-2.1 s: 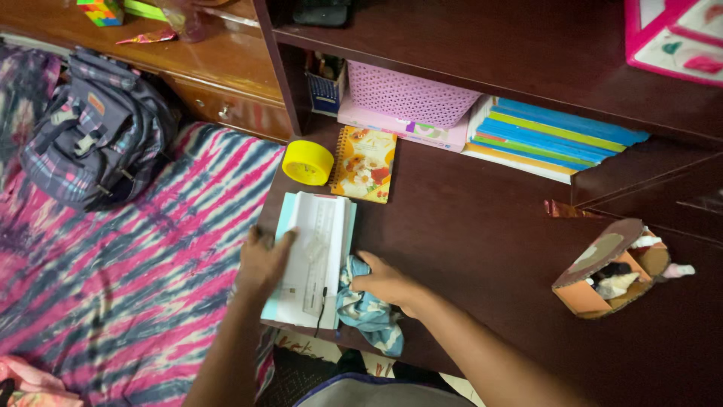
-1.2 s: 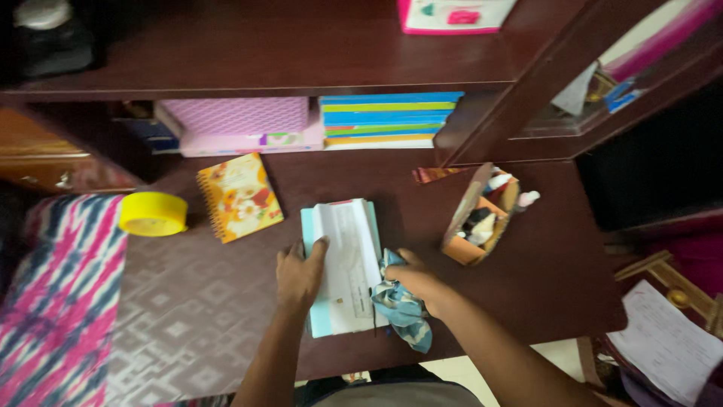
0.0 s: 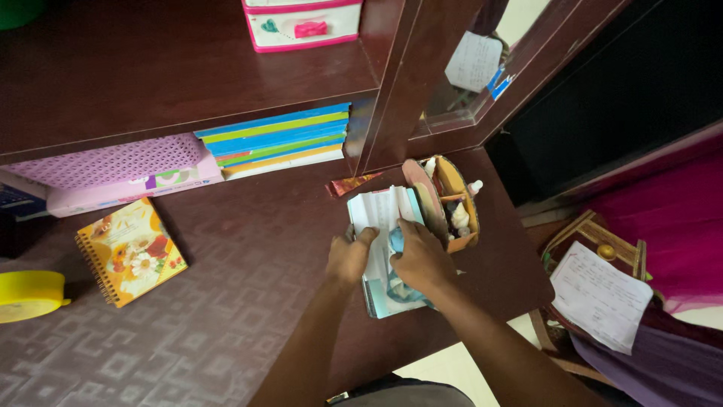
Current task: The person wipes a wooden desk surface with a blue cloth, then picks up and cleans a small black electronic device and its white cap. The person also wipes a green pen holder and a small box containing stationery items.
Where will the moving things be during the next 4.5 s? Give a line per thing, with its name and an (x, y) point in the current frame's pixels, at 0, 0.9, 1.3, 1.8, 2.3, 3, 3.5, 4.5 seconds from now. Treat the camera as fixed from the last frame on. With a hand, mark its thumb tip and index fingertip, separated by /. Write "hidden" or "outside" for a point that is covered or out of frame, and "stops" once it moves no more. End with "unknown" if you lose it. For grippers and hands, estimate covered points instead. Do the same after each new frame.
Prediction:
blue and white cloth: (402, 277) (302, 368) (314, 331) (334, 328) (447, 290) (301, 268) (271, 292) (296, 363)
orange floral spiral notebook: (131, 251) (112, 242) (211, 262) (294, 266) (406, 249) (431, 261) stops
round yellow clock: (29, 296) (29, 296) (29, 296) (29, 296) (29, 296) (29, 296) (5, 294) (326, 258)
left hand: (374, 230)/(368, 231) (165, 257)/(103, 256) (217, 271)/(193, 265) (272, 260)/(275, 251) (383, 231)/(384, 235) (221, 249)/(190, 238) outside (313, 277)/(316, 235)
right hand: (395, 256)/(403, 217) (271, 358)/(243, 332) (297, 304)/(295, 270) (316, 284)/(313, 263) (420, 241)/(421, 221) (305, 235)/(312, 193) (271, 310)/(257, 268) (291, 356)/(277, 322)

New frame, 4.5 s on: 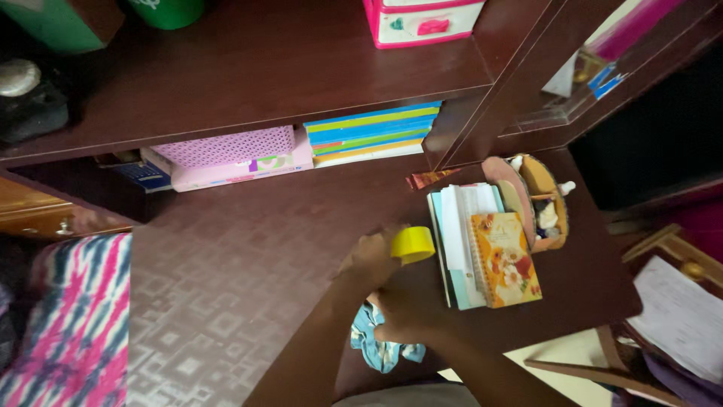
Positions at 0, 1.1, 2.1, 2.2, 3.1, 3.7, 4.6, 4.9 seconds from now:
blue and white cloth: (382, 339) (310, 276) (251, 287) (251, 287) (251, 287) (251, 287) (251, 287) (285, 281)
round yellow clock: (412, 244) (395, 254) stops
black folding phone stand: (32, 111) (32, 111) (16, 113) (16, 127) (198, 311) (192, 300) (146, 316) (146, 316)
round white cap: (16, 77) (16, 77) (15, 90) (27, 111) (221, 310) (230, 317) (220, 289) (190, 273)
black earbud case cover with clip: hidden (41, 23) outside outside (196, 301) (184, 318) hidden hidden
left hand: (402, 261)/(405, 222) (157, 175)/(130, 148) (34, 152)/outside (23, 154)/outside (206, 304)/(206, 286) (182, 306)/(185, 296) (231, 301)/(231, 272) (183, 269)/(213, 263)
right hand: (379, 332)/(364, 300) (297, 244)/(306, 238) (37, 84)/(44, 55) (59, 103)/(51, 75) (225, 305)/(226, 278) (237, 313)/(248, 294) (251, 260)/(258, 272) (268, 299)/(267, 252)

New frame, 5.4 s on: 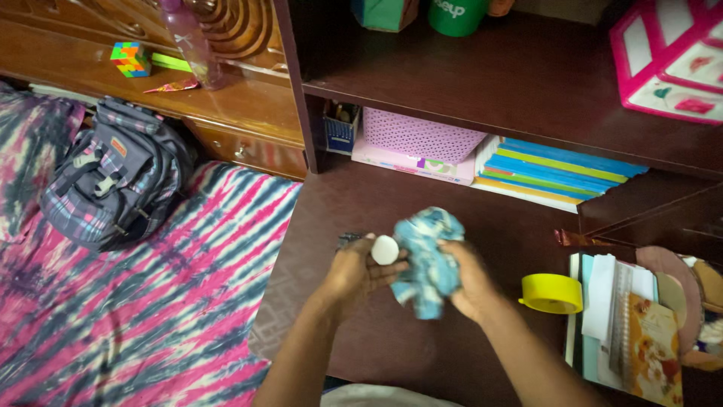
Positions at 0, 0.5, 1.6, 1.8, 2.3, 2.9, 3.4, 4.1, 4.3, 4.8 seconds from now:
blue and white cloth: (428, 260) (421, 255) (453, 267) (448, 268) (412, 269) (426, 273) (441, 269) (455, 225) (417, 207) (425, 212)
black folding phone stand: (348, 242) (348, 242) (348, 242) (350, 246) (355, 260) (356, 247) stops
round white cap: (384, 250) (408, 255) (415, 293) (416, 301) stops
black earbud case cover with clip: hidden (351, 272) (351, 272) (351, 272) (351, 272) (351, 272) (360, 275) (405, 241) (410, 236) (424, 220)
white earbud case: hidden hidden hidden hidden (357, 271) (357, 271) (364, 275) (421, 247) (424, 252) (430, 264)
left hand: (370, 235)/(394, 244) (413, 249)/(421, 255) (421, 295)/(412, 278) (393, 249)/(385, 218) (366, 250)/(357, 229) (356, 253)/(332, 239) (359, 288)/(353, 265) (385, 228)/(419, 235) (395, 210)/(420, 209) (420, 214)/(425, 236)
right hand: (441, 244)/(429, 240) (429, 229)/(421, 234) (471, 242)/(468, 241) (466, 242)/(466, 237) (405, 260)/(411, 252) (426, 264)/(436, 253) (453, 263)/(470, 240) (476, 203)/(468, 195) (409, 219)/(425, 193) (450, 194)/(435, 207)

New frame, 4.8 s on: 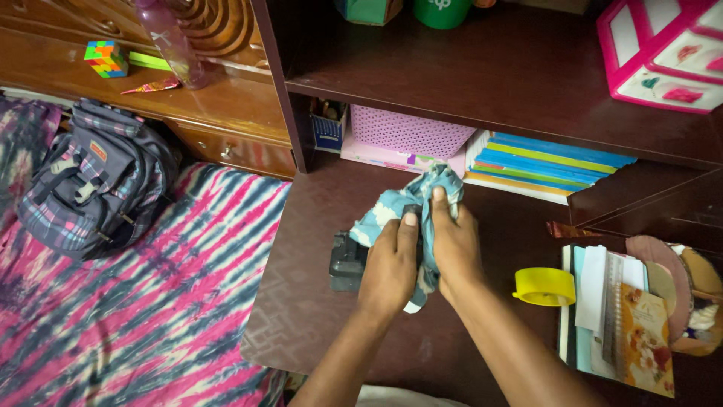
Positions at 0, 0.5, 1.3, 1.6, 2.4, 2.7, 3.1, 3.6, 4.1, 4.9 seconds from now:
blue and white cloth: (412, 215) (446, 256) (451, 288) stops
black earbud case cover with clip: (411, 224) (418, 266) (382, 269) (384, 264) (383, 263) (360, 264) (365, 260) (386, 251) stops
white earbud case: (421, 264) (428, 276) (400, 257) (391, 251) (371, 250) (363, 249) (353, 260) (372, 246) (375, 247) (381, 250)
left hand: (408, 214)/(414, 236) (413, 234)/(426, 264) (391, 274)/(384, 265) (390, 258)/(384, 249) (369, 226)/(386, 235) (346, 225)/(361, 233) (350, 233)/(350, 224) (362, 217)/(378, 238) (369, 219)/(380, 245) (378, 220)/(385, 245)
right hand: (438, 192)/(423, 206) (437, 225)/(437, 233) (411, 238)/(403, 237) (397, 238)/(391, 248) (380, 265)/(384, 238) (394, 246)/(398, 221) (396, 242)/(396, 247) (379, 255)/(385, 247) (387, 234)/(386, 225) (392, 228)/(391, 238)

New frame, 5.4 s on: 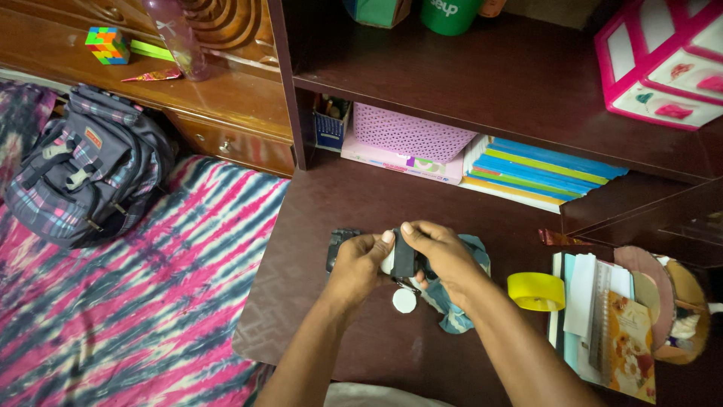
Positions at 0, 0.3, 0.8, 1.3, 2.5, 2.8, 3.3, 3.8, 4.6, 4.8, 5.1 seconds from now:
blue and white cloth: (462, 288) (462, 288) (462, 288) (462, 288) (462, 288) (462, 288) (443, 274) (480, 271) (414, 215) (431, 194) (465, 182)
black earbud case cover with clip: (403, 254) (403, 253) (404, 254) (406, 252) (426, 248) (411, 261) (410, 249) stops
white earbud case: (389, 257) (389, 255) (389, 255) (392, 244) (354, 251) (358, 260) (354, 262) (364, 253) (392, 226) (400, 218) (413, 205)
left hand: (389, 231)/(405, 242) (388, 231)/(404, 242) (386, 233)/(404, 249) (398, 232)/(390, 234) (340, 226)/(362, 231) (347, 238)/(380, 241) (341, 232)/(366, 240) (345, 224)/(372, 229) (365, 182)/(416, 198) (382, 196)/(422, 212) (420, 197)/(421, 198)
right hand: (403, 226)/(397, 243) (405, 225)/(399, 243) (410, 226)/(402, 242) (410, 224)/(401, 236) (434, 225)/(435, 239) (422, 265)/(422, 250) (455, 252)/(458, 232) (500, 269)/(494, 252) (388, 208)/(407, 167) (410, 193)/(422, 180) (453, 179)/(433, 185)

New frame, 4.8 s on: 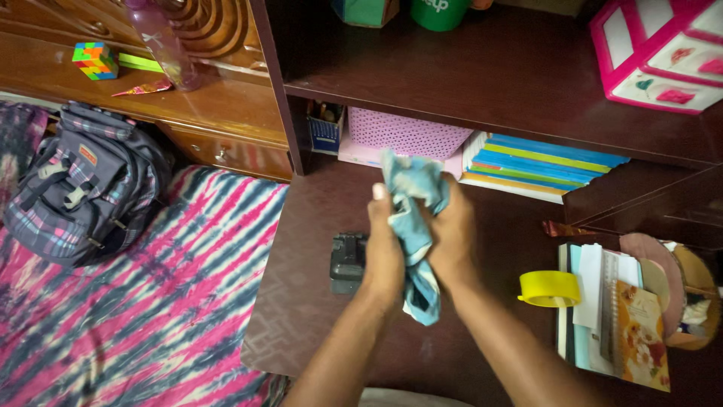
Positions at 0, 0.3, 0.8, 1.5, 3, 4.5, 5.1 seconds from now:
blue and white cloth: (413, 226) (446, 220) (450, 223) (449, 224) (493, 251) (461, 312) (461, 312)
black folding phone stand: (347, 262) (347, 262) (347, 262) (347, 262) (347, 262) (380, 251) (386, 267)
white earbud case: (395, 223) (408, 209) (413, 208) (388, 215) (396, 304) (395, 290) (395, 290)
left hand: (377, 201)/(418, 214) (415, 200)/(416, 201) (423, 199)/(426, 202) (362, 188)/(396, 202) (403, 279)/(383, 294) (344, 230)/(337, 233) (350, 272)/(369, 270)
right hand: (405, 196)/(416, 182) (447, 180)/(427, 187) (444, 183)/(434, 177) (447, 187)/(437, 187) (500, 231)/(489, 230) (413, 229)/(417, 217) (421, 224)/(415, 224)

